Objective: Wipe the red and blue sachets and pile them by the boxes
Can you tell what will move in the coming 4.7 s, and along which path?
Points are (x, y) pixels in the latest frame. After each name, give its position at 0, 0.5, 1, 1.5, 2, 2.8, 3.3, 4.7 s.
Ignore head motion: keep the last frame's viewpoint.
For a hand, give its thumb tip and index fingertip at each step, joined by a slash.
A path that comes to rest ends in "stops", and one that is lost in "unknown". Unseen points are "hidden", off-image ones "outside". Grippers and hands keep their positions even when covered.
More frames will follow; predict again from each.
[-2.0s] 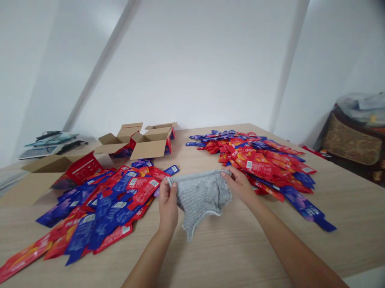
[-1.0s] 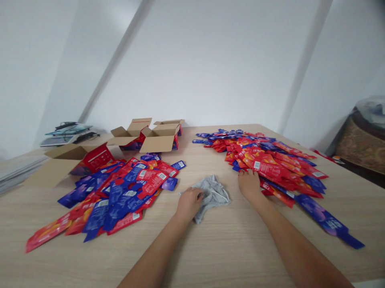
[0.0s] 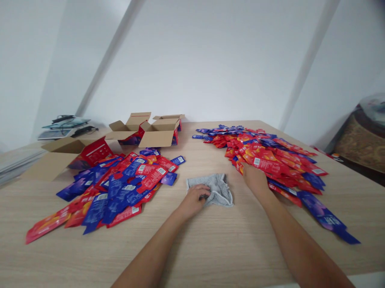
red sachet: hidden (232, 181) (232, 183) (238, 180) (235, 183) (228, 174) (208, 186) (207, 186)
left hand: (203, 200)/(212, 198) (203, 200)/(214, 199) (201, 193)/(209, 191) (214, 204)/(210, 186) (214, 203)/(210, 186) (216, 201)/(208, 180) (218, 204)/(204, 181) (217, 203)/(204, 180)
right hand: (245, 170)/(243, 165) (231, 170)/(231, 165) (229, 184)/(229, 169) (245, 167)/(242, 156) (231, 182)/(236, 173) (231, 166)/(235, 153) (208, 188)/(207, 178) (211, 187)/(207, 176)

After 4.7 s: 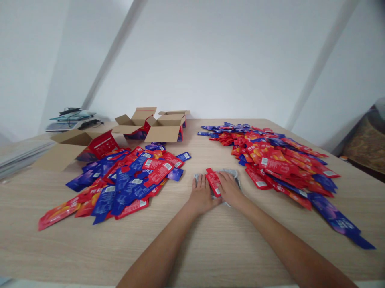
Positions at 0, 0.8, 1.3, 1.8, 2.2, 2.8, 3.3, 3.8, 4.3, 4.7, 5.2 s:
grey cloth: (220, 184) (219, 188) (219, 183) (218, 184) (216, 190) (219, 185) (222, 193) (222, 193) (220, 188) (218, 187) (219, 182)
red sachet: (214, 182) (230, 173) (214, 179) (221, 184) (220, 175) (217, 184) (213, 179) (171, 157) (181, 154) stops
red sachet: hidden hidden hidden hidden hidden hidden hidden hidden (240, 164) (224, 177) (214, 178)
left hand: (224, 200)/(211, 177) (224, 201)/(208, 179) (223, 200)/(209, 178) (225, 203)/(207, 178) (225, 202)/(208, 177) (222, 204)/(208, 179) (213, 177)/(214, 179) (174, 165)/(177, 166) (213, 191)/(208, 179) stops
right hand: (218, 184)/(213, 173) (236, 180)/(232, 169) (215, 185)/(213, 176) (227, 200)/(219, 189) (226, 174)/(223, 164) (215, 196)/(215, 189) (219, 174)/(215, 171) (250, 174)/(247, 171) (243, 162)/(242, 156) (225, 174)/(223, 169) (215, 183)/(212, 173)

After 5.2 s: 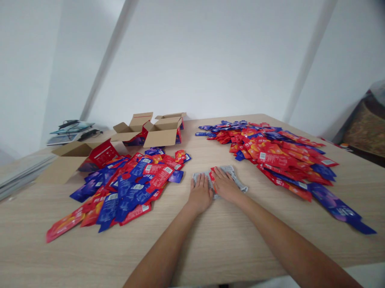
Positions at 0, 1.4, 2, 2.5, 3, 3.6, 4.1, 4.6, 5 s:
grey cloth: (218, 180) (221, 180) (225, 183) (221, 178) (220, 181) (219, 179) (217, 180) (220, 181) (220, 181)
red sachet: (214, 177) (223, 171) (246, 159) (212, 177) (214, 181) (216, 177) (217, 180) (212, 176) (191, 170)
left hand: (212, 189)/(208, 177) (213, 190)/(208, 178) (212, 190)/(208, 178) (209, 187)/(205, 176) (208, 186)/(204, 176) (209, 186)/(207, 175) (209, 187)/(206, 176) (210, 177)/(211, 181) (189, 171)/(187, 175)
right hand: (215, 181)/(212, 172) (222, 178)/(218, 170) (244, 162)/(248, 149) (215, 184)/(211, 175) (217, 189)/(214, 185) (216, 182)/(212, 174) (223, 186)/(218, 184) (216, 179)/(211, 169) (244, 163)/(245, 160)

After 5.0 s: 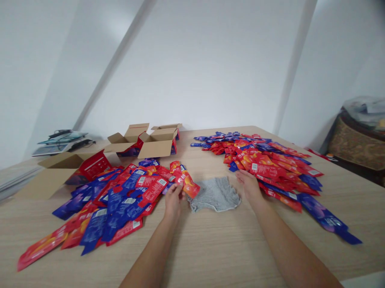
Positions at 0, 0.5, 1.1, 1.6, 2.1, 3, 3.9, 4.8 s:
grey cloth: (214, 194) (214, 194) (213, 192) (207, 189) (209, 189) (210, 192) (210, 192) (216, 189)
red sachet: (186, 182) (166, 213) stops
red sachet: hidden hidden (238, 168) (207, 192) (221, 182) (206, 189) (222, 185) (208, 187)
left hand: (184, 183)/(181, 188) (188, 184)/(190, 183) (203, 198)/(205, 190) (199, 199)/(201, 188) (202, 201)/(203, 189) (206, 204)/(208, 192) (204, 203)/(203, 190) (204, 202)/(203, 189)
right hand: (238, 175)/(238, 171) (251, 171)/(248, 168) (235, 170)/(233, 172) (212, 187)/(210, 183) (219, 190)/(219, 181) (207, 186)/(207, 175) (219, 190)/(223, 180) (206, 198)/(202, 191)

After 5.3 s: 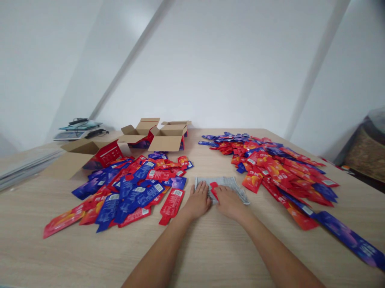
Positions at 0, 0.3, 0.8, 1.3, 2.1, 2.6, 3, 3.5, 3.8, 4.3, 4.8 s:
red sachet: (215, 190) (227, 183) (218, 186) (226, 188) (163, 174) (159, 178) stops
red sachet: (253, 181) (253, 181) (253, 181) (253, 181) (250, 177) (253, 173) (216, 187) (230, 181) (235, 176) (215, 187) (230, 181)
left hand: (210, 200)/(209, 186) (210, 199)/(210, 187) (210, 199)/(209, 187) (211, 195)/(211, 185) (173, 175)/(175, 176) (214, 201)/(214, 191) (216, 201)/(209, 186) unknown
right hand: (219, 203)/(214, 190) (231, 183)/(229, 171) (217, 200)/(214, 190) (228, 185)/(221, 177) (247, 180)/(254, 174) (253, 174)/(256, 165) (222, 185)/(219, 178) (228, 188)/(227, 182) (238, 183)/(236, 173) (218, 191)/(213, 181) (229, 190)/(229, 180)

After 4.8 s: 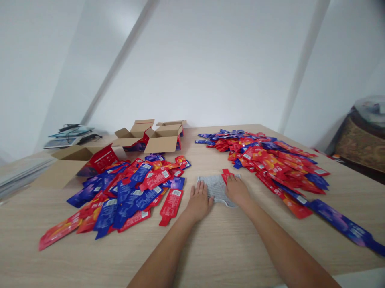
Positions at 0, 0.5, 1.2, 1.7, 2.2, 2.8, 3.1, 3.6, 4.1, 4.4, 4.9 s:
red sachet: (228, 178) (215, 185) (222, 180) (216, 183) (215, 191) (148, 179) (124, 204) stops
red sachet: hidden hidden hidden hidden hidden hidden (268, 164) (212, 188) (216, 187) (221, 186) (217, 182)
left hand: (213, 198)/(208, 186) (214, 197)/(208, 185) (213, 196)/(206, 185) (213, 196)/(207, 186) (212, 196)/(216, 186) (176, 174)/(181, 173) (214, 199)/(213, 192) (205, 197)/(204, 184) (200, 196)/(205, 185) stops
right hand: (228, 186)/(227, 177) (220, 181)/(218, 171) (223, 186)/(215, 173) (216, 194)/(212, 184) (216, 195)/(210, 192) (273, 178)/(271, 178) (266, 167)/(263, 161) (222, 192)/(208, 185) (219, 191)/(212, 185) (225, 185)/(221, 184) (224, 178)/(222, 167)

